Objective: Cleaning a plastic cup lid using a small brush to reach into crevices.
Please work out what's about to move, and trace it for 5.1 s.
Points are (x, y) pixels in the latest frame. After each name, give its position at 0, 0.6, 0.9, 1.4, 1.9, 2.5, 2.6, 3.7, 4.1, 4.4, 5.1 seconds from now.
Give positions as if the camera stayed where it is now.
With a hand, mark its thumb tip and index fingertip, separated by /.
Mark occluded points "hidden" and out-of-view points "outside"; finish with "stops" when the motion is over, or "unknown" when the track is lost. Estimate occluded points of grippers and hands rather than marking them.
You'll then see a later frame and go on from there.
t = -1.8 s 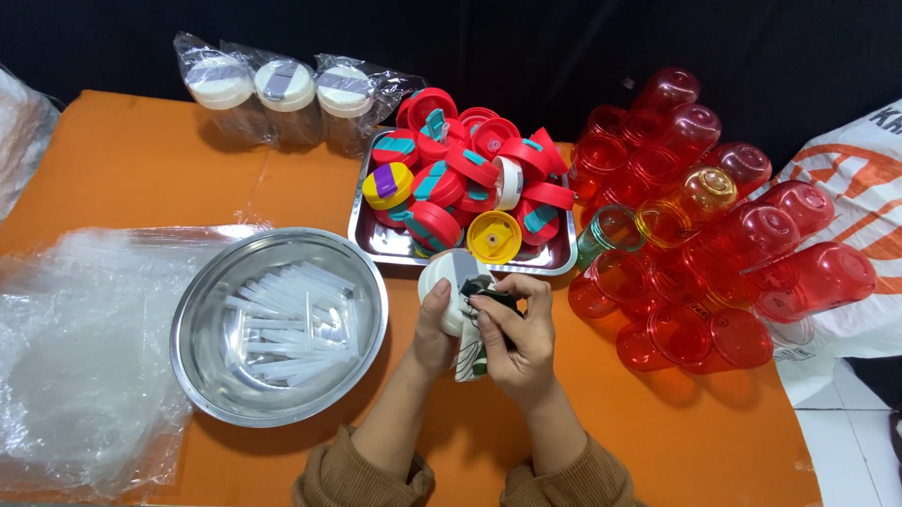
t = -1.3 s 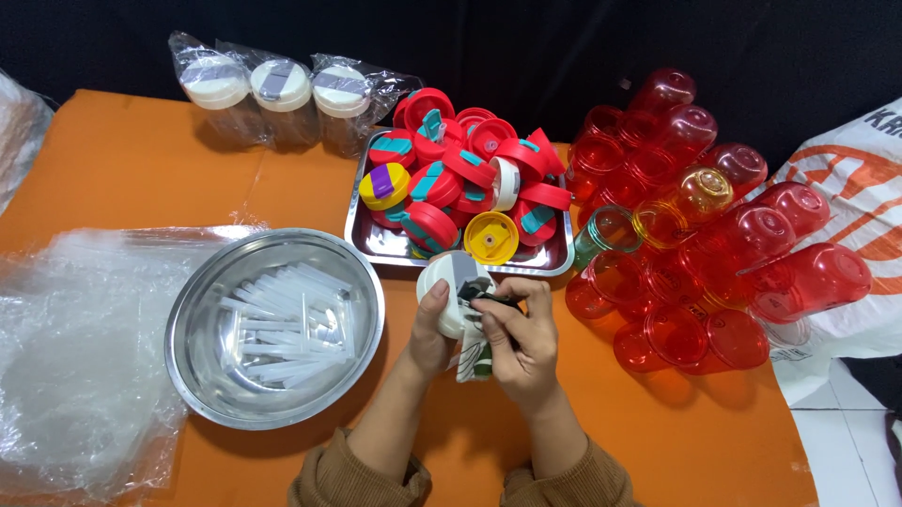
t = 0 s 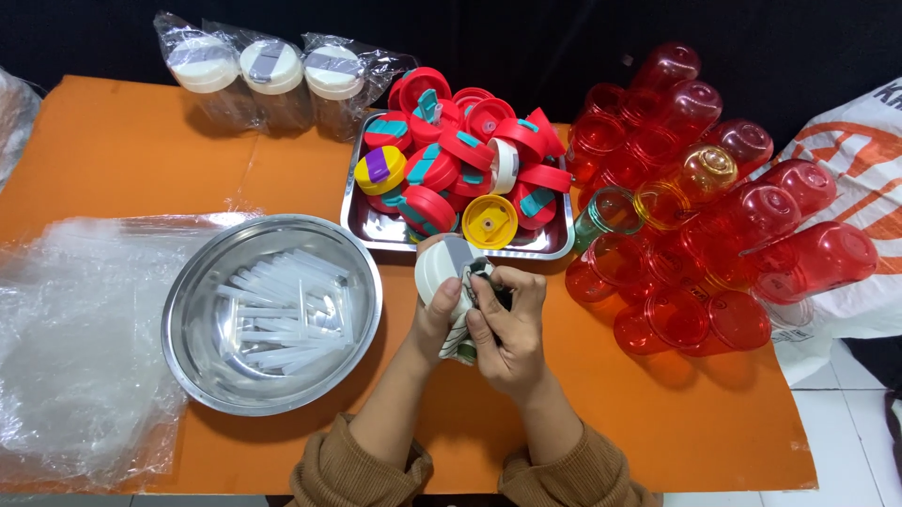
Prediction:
white cup lid with gray flip tab: (447, 273) (456, 277) (458, 280) (452, 266) (484, 283) (464, 275) (462, 271) (476, 264) (462, 276) (466, 272) (463, 266)
green and white patterned cloth: (471, 306) (499, 314) (501, 319) (491, 320) (502, 347) (524, 314) (514, 311) (494, 307) (506, 305) (499, 306) (499, 305)
left hand: (463, 285)/(456, 237) (450, 280)/(463, 227) (443, 282)/(444, 220) (453, 277)/(455, 231) (487, 309)/(483, 248) (423, 287)/(446, 221) (421, 277)/(443, 220) (431, 296)/(448, 216) (406, 272)/(468, 231) (390, 271)/(447, 223) (425, 270)/(452, 226)
right hand: (475, 310)/(471, 277) (531, 291)/(520, 260) (494, 308)/(498, 265) (467, 306)/(473, 297) (477, 319)/(502, 339) (543, 319)/(557, 287) (535, 298)/(571, 273) (491, 319)/(467, 315) (519, 298)/(507, 287) (499, 318)/(485, 309) (496, 309)/(483, 299)

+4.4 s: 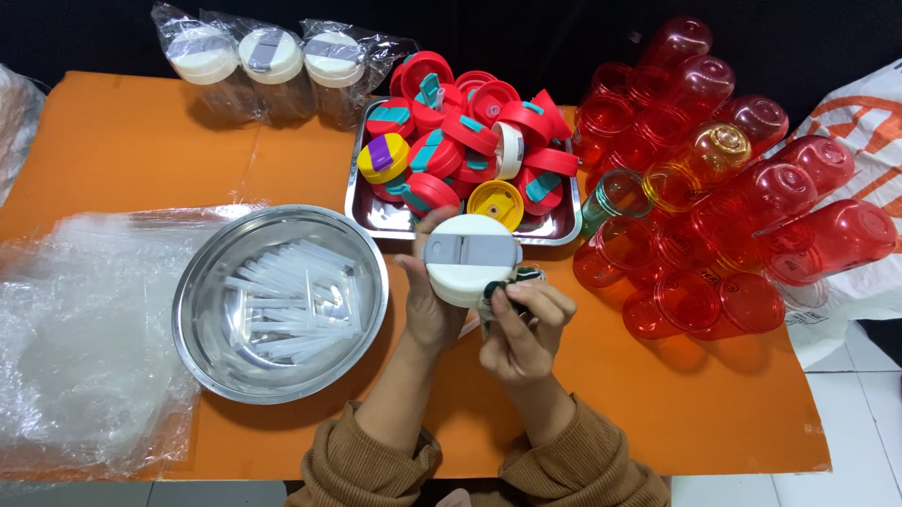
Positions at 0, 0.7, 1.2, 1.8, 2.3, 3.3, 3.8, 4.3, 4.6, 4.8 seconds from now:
white cup lid with gray flip tab: (471, 259) (468, 253) (465, 272) (466, 254) (483, 267) (463, 248) (485, 283) (482, 283) (469, 274) (469, 271)
green and white patterned cloth: (505, 293) (504, 291) (505, 300) (497, 295) (512, 304) (527, 295) (503, 289) (497, 288) (496, 289) (494, 282)
left hand: (394, 259)/(451, 209) (429, 257)/(456, 212) (413, 256)/(465, 228) (446, 275)/(451, 214) (484, 313)/(464, 223) (411, 221)/(480, 224) (457, 269)/(506, 235) (449, 259)/(501, 236) (428, 249)/(482, 223) (427, 246)/(477, 221)
right hand: (505, 304)/(491, 296) (502, 295)/(489, 286) (521, 302)/(502, 294) (517, 291)/(499, 281) (537, 294)/(527, 279) (545, 283)/(558, 278) (513, 285)/(500, 263) (505, 284)/(492, 259) (479, 296)/(486, 261) (492, 286)/(487, 254)

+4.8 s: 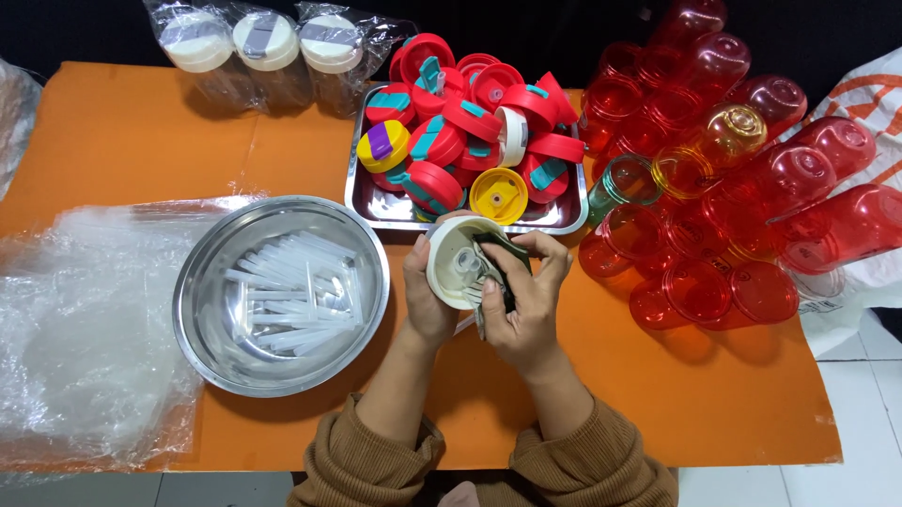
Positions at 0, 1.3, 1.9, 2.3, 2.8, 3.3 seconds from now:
green and white patterned cloth: (492, 273) (464, 300) (471, 299) (460, 315) (453, 305) (495, 265)
left hand: (423, 238)/(475, 211) (404, 237)/(448, 207) (413, 234)/(458, 207) (421, 249)/(472, 207) (401, 229)/(452, 207) (399, 234)/(461, 207)
right hand: (490, 277)/(485, 245) (474, 291)/(465, 278) (484, 282)/(476, 267) (471, 304)/(462, 290) (450, 304)/(449, 284) (492, 271)/(481, 248)

